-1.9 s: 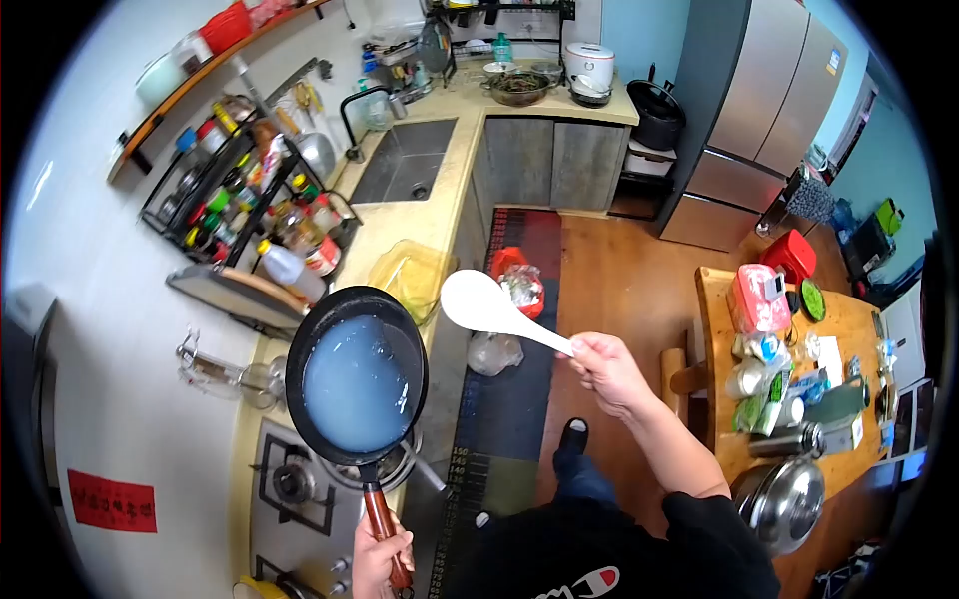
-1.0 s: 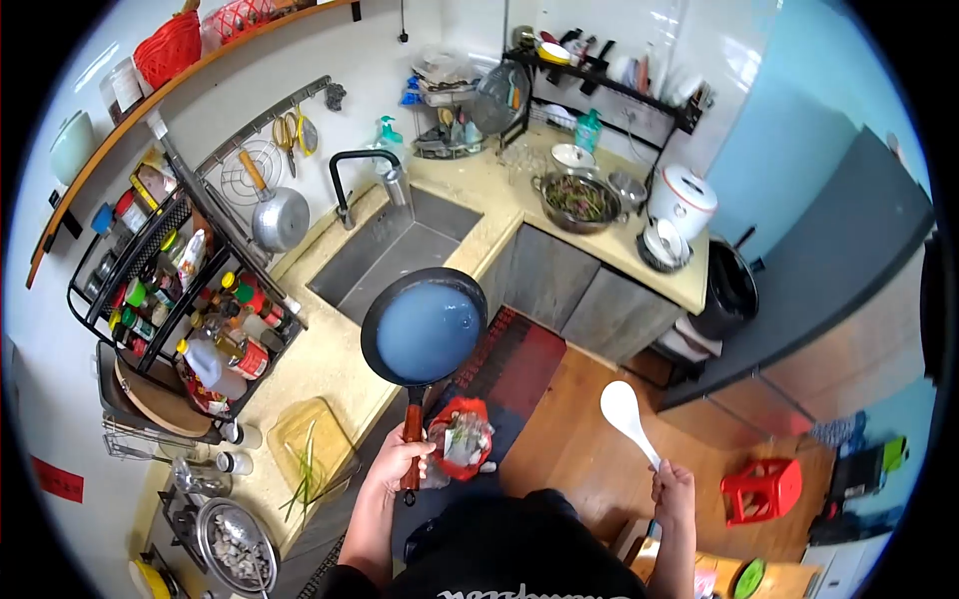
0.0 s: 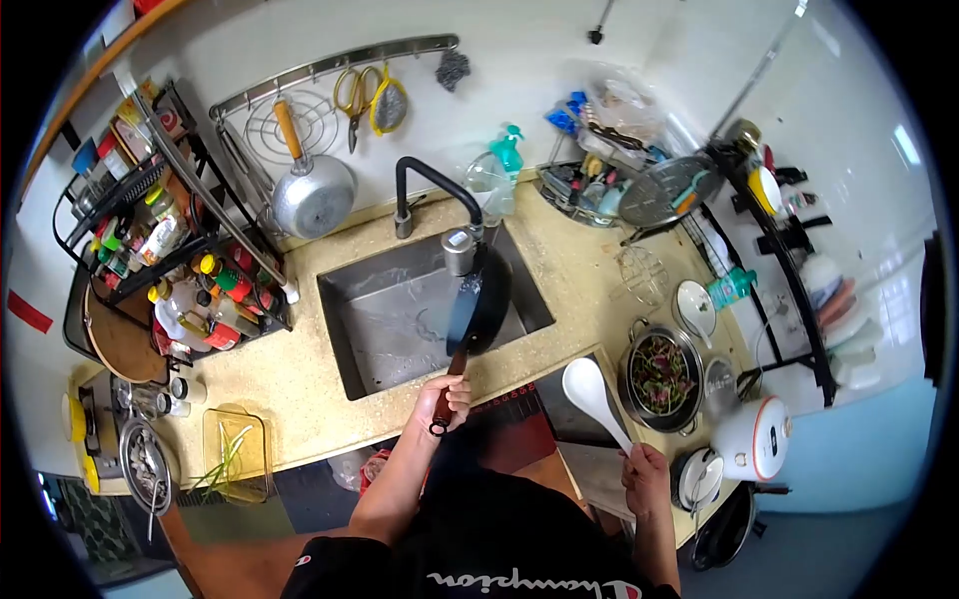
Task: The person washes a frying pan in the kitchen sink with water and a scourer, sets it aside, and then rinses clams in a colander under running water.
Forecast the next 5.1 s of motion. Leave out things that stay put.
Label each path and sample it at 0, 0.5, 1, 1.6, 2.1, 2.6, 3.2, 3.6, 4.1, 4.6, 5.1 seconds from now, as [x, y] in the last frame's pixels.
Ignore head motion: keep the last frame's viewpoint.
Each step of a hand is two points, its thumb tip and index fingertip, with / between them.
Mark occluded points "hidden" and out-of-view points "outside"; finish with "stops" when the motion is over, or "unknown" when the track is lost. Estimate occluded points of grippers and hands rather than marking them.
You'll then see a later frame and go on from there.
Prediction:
black frying pan with wooden handle: [478, 302] [483, 279] [468, 289] [441, 307] [474, 290] [478, 293] [430, 307] [430, 312] [437, 316] [445, 305] [430, 299]
white plastic ladle: [592, 397] [565, 323] [549, 295] [564, 273] [710, 313] [699, 309] [690, 307] [684, 294] stops
left hand: [458, 376]/[452, 381] [464, 354]/[471, 350] [475, 385]/[469, 371] [445, 416]/[443, 405] [459, 394]/[453, 377] [466, 393]/[466, 372] [451, 419]/[440, 403] [462, 421]/[452, 410] [474, 420]/[461, 405] [473, 410]/[462, 395] [461, 406]/[451, 392]
right hand: [637, 444]/[625, 454] [618, 357]/[609, 369] [603, 319]/[595, 331] [607, 305]/[597, 315] [715, 357]/[705, 360] [700, 349]/[701, 348] [695, 322]/[701, 329] [468, 235]/[451, 225] [434, 215]/[425, 199] [457, 95]/[466, 82] [454, 65]/[462, 71]

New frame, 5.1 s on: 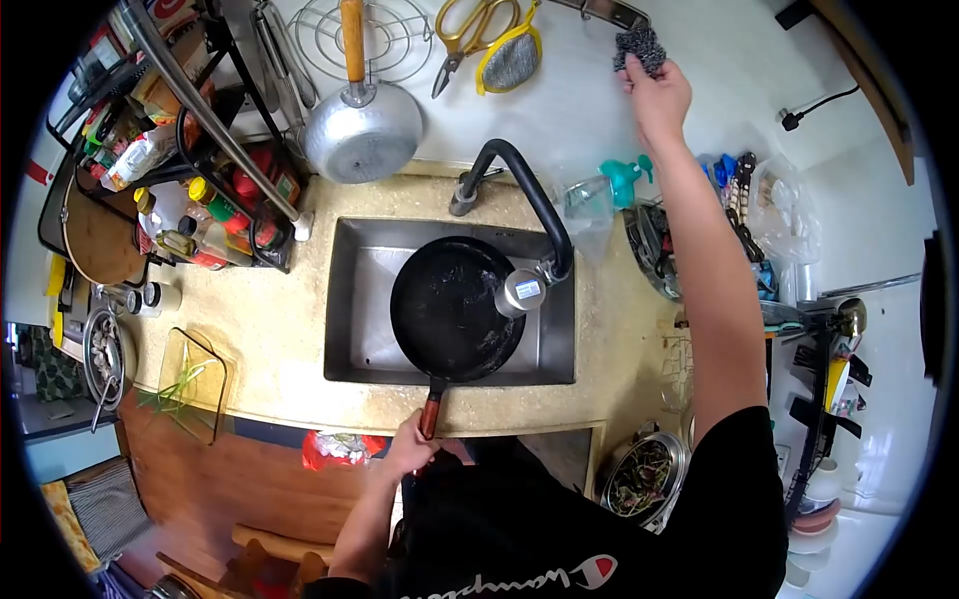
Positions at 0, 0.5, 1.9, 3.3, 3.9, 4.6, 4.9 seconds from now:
black frying pan with wooden handle: [457, 310] [494, 312] [485, 353] stops
steel wool scourer: [638, 49] [705, 71] [486, 324] [466, 330] [459, 369] [525, 382] [437, 339]
left hand: [440, 444]/[436, 423] [464, 444]/[461, 423] [450, 482]/[452, 448] stops
right hand: [628, 56]/[633, 69] [694, 81]/[713, 92] [503, 346]/[502, 339] [473, 341]/[471, 343] [473, 374]/[469, 374] [534, 381]/[530, 383] [445, 350]/[440, 345]

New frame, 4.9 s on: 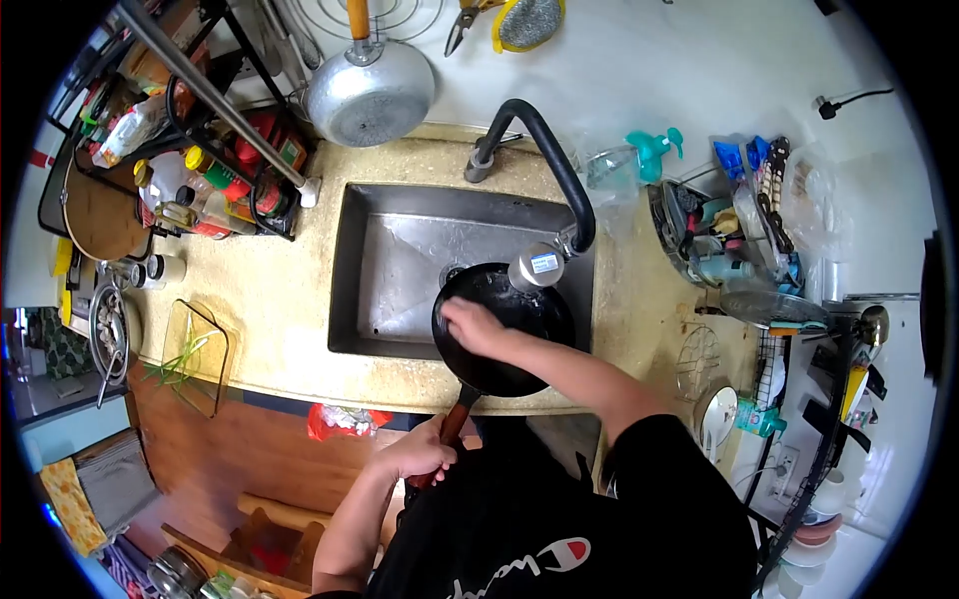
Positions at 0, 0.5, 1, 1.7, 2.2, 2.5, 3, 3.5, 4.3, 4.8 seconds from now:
black frying pan with wooden handle: [502, 329] [499, 328] [495, 327] [491, 328] stops
steel wool scourer: [447, 311] [487, 375] [537, 352] [502, 378] [431, 333] [505, 288] [454, 294] [488, 311] [496, 349] [472, 326]
right hand: [454, 323]/[449, 318] [497, 385]/[494, 381] [544, 356]/[546, 350] [511, 385]/[509, 383] [438, 344]/[436, 337] [504, 291]/[502, 286] [463, 300]/[458, 297] [490, 314]/[488, 313] [502, 348]/[498, 349] [478, 325]/[475, 327]

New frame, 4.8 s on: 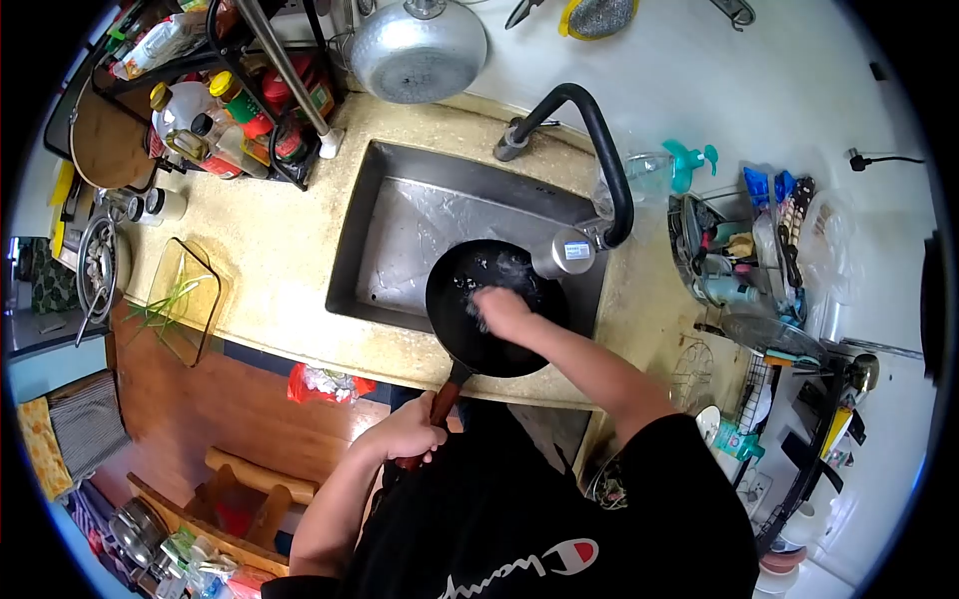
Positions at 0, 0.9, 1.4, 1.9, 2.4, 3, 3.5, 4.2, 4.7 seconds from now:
steel wool scourer: [478, 305] [516, 323] [528, 343] [511, 273] [457, 265] [448, 268] [435, 310] [443, 263] [514, 306]
left hand: [443, 436]/[448, 411] [442, 434]/[445, 416] [441, 436]/[442, 417] [442, 437]/[444, 415] [447, 437]/[442, 419] [445, 440]/[442, 421] [445, 445]/[446, 418] [444, 442]/[449, 407] [436, 417]/[427, 400]
right hand: [484, 305]/[481, 306] [521, 329]/[515, 327] [537, 346]/[536, 346] [529, 277]/[530, 273] [456, 267]/[455, 266] [447, 273]/[447, 271] [441, 329]/[440, 325] [452, 285]/[450, 279] [527, 322]/[529, 309]

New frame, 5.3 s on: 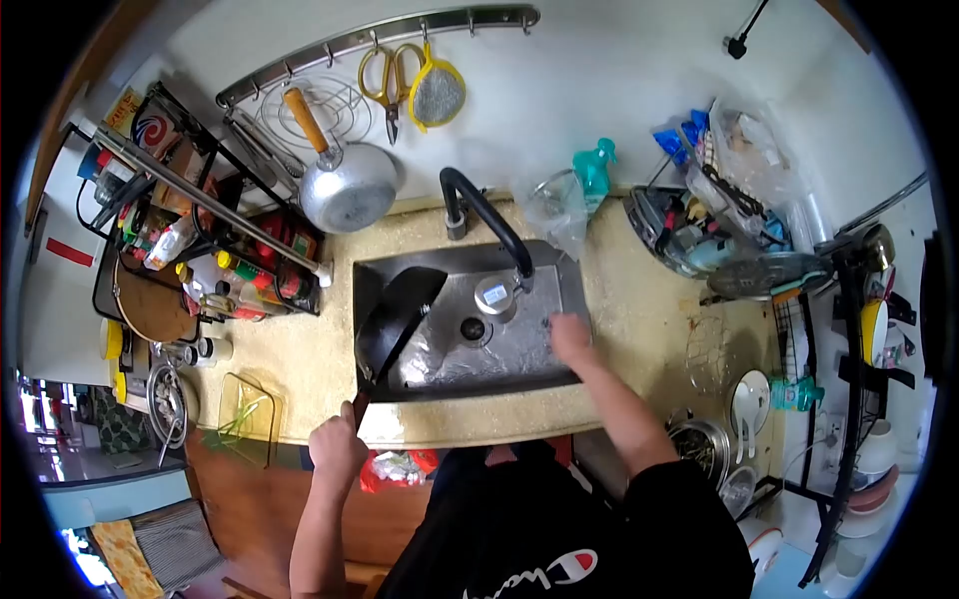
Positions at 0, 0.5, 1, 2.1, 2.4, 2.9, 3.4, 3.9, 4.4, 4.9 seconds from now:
black frying pan with wooden handle: [397, 322] [381, 337] [365, 353] [363, 344] [367, 348] [371, 353] [362, 375] [295, 487] [246, 584] [155, 543]
steel wool scourer: [551, 325] [587, 242] [523, 57] stops
left hand: [352, 434]/[346, 415] [336, 452]/[332, 437] [358, 476]/[351, 468] [378, 475]/[367, 457] [392, 475]/[382, 463] [388, 489]/[375, 473] [387, 513]/[376, 500] outside/[347, 575] outside [204, 589]/[201, 584]
right hand: [553, 329]/[550, 325] [583, 241]/[591, 228] [523, 32]/[533, 26] [494, 300]/[492, 297] [486, 238]/[485, 218] [477, 196]/[474, 181] [502, 325]/[498, 313] [426, 447]/[415, 420] [286, 532]/[294, 520] [222, 507]/[228, 497]

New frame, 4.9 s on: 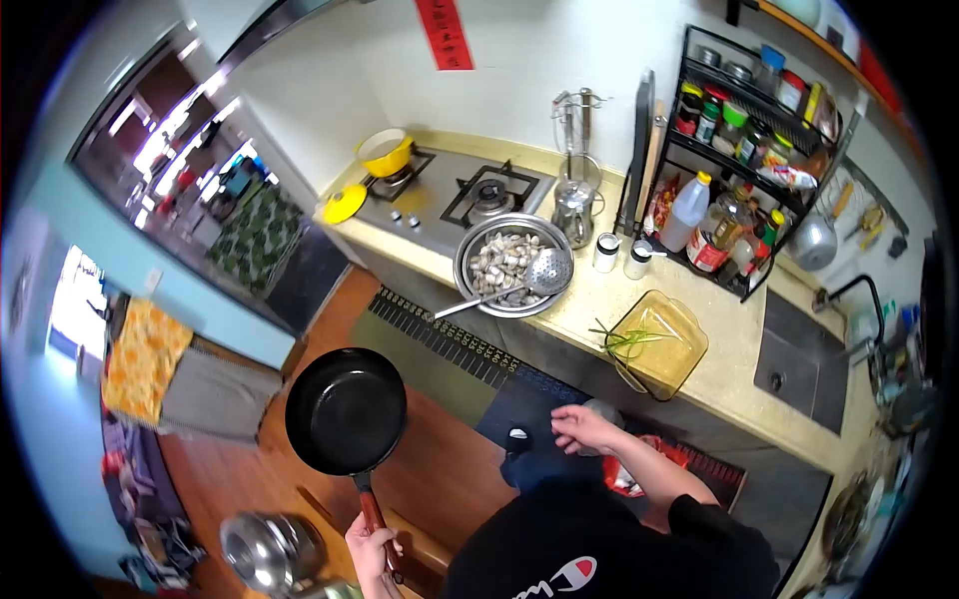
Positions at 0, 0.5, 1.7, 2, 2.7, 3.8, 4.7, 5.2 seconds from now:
black frying pan with wooden handle: [346, 412] [403, 194] [480, 178] [484, 179] [484, 179] [484, 179] [484, 179] hidden
steel colander bowl with clams and skimmer: [512, 265] [512, 265] [515, 268] [506, 273] [542, 345] [797, 503] [837, 434] [856, 419]
left hand: [392, 529]/[386, 517] [369, 284]/[375, 274] [428, 229]/[434, 221] [402, 210]/[404, 194] [468, 270]/[480, 262] [768, 510]/[767, 504] [831, 382]/[833, 361] [836, 324]/[836, 298]
right hand: [556, 422]/[554, 414] [519, 322]/[534, 320] [509, 317]/[508, 315] [501, 325]/[503, 322] [524, 420]/[536, 409] [777, 549]/[780, 541] [839, 472]/[837, 466] [850, 465]/[854, 468]

